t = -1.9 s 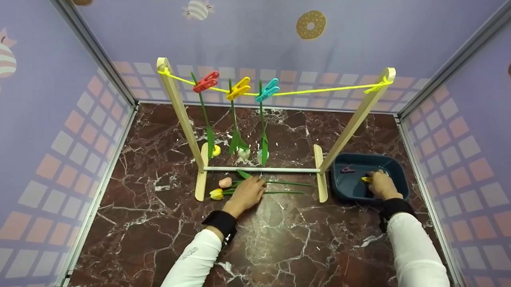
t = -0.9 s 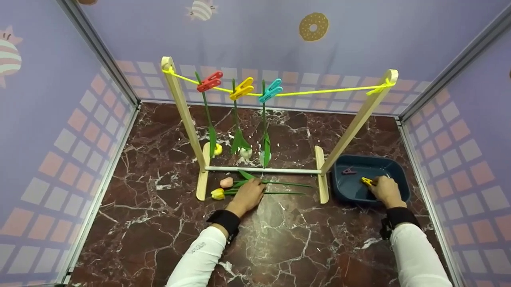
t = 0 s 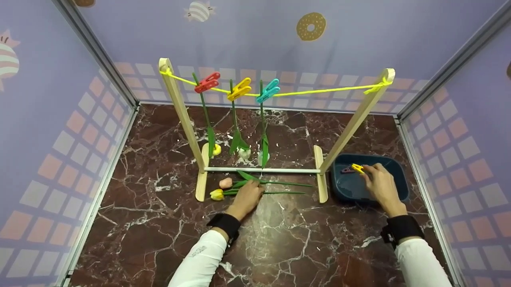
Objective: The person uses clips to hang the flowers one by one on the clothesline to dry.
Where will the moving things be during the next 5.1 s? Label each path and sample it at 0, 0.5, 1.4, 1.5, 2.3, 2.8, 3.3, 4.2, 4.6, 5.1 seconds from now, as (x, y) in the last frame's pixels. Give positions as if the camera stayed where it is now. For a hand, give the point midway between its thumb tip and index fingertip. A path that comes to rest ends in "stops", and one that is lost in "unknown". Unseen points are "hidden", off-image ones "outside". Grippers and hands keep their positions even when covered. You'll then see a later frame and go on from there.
yellow clothespin: (359, 169) (347, 164) (331, 159) (330, 158) (322, 152) (320, 151) (319, 151) (315, 153) (315, 153) (316, 149)
yellow tulip with green stem: (259, 193) (259, 193) (256, 193) (256, 193) (263, 188) (269, 182) (274, 170) (273, 139) (273, 134) (273, 131)
left hand: (260, 188) (259, 188) (258, 188) (258, 189) (260, 186) (267, 180) (273, 167) (272, 138) (272, 133) (272, 132)
right hand: (359, 167) (349, 161) (332, 157) (332, 156) (325, 151) (323, 149) (321, 150) (318, 153) (318, 153) (320, 147)

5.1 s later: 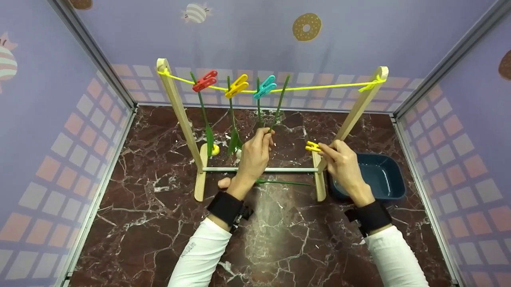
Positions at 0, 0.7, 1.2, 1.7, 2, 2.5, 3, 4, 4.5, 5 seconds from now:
yellow clothespin: (313, 147) (314, 132) (314, 109) (307, 87) (297, 86) (289, 89) (288, 95) (292, 96) (291, 91) (291, 91)
yellow tulip with green stem: (271, 130) (272, 130) (272, 130) (273, 129) (273, 129) (273, 130) (274, 130) (277, 132) (279, 134) (282, 132)
right hand: (317, 145) (317, 132) (317, 109) (311, 85) (301, 83) (293, 83) (291, 88) (295, 86) (313, 100) (312, 127)

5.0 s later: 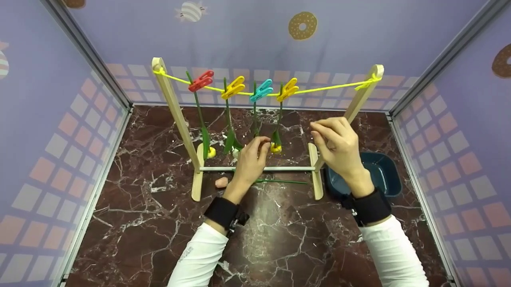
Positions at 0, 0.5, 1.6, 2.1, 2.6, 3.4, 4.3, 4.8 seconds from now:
left hand: (267, 138) (267, 150) (262, 171) (260, 176) (257, 180) (257, 183) (260, 180) (263, 177)
right hand: (309, 124) (318, 139) (341, 154) (339, 164) (336, 168) (336, 170) (344, 172) (345, 170)

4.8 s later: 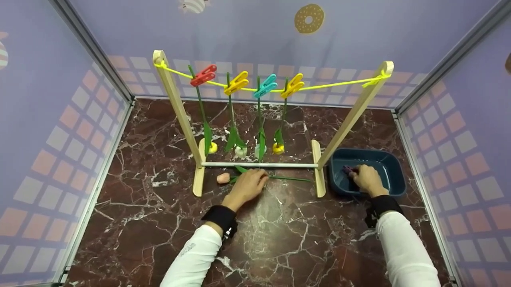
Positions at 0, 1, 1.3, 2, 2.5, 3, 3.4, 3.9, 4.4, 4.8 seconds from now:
purple clothespin: (350, 171) (348, 152) (342, 153) (329, 152) (326, 152) (325, 151) (326, 149) (325, 150) stops
pink tulip with green stem: (266, 177) (265, 176) (264, 176) (263, 182) (262, 183) (262, 181) (265, 180) (270, 177) (278, 165) (281, 156)
left hand: (265, 174) (262, 172) (260, 172) (258, 175) (257, 177) (255, 177) (258, 178) (267, 175) (275, 164) (279, 153)
right hand: (348, 168) (349, 151) (343, 152) (330, 151) (327, 150) (327, 148) (327, 147) (327, 148) stops

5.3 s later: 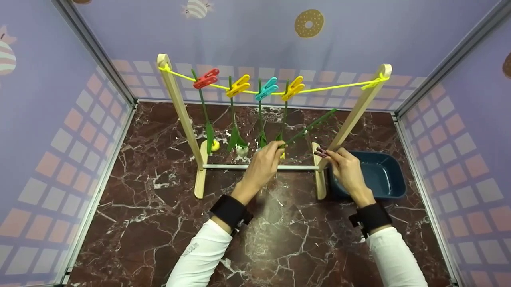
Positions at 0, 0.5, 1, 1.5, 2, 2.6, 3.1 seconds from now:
purple clothespin: (321, 153) (320, 154) (321, 152) (328, 142) (333, 119) (335, 93) (328, 85)
pink tulip with green stem: (285, 144) (287, 134) (287, 130) stops
left hand: (282, 144) (284, 134) (284, 130) stops
right hand: (323, 151) (323, 151) (323, 150) (330, 140) (336, 118) (342, 88) (334, 80)

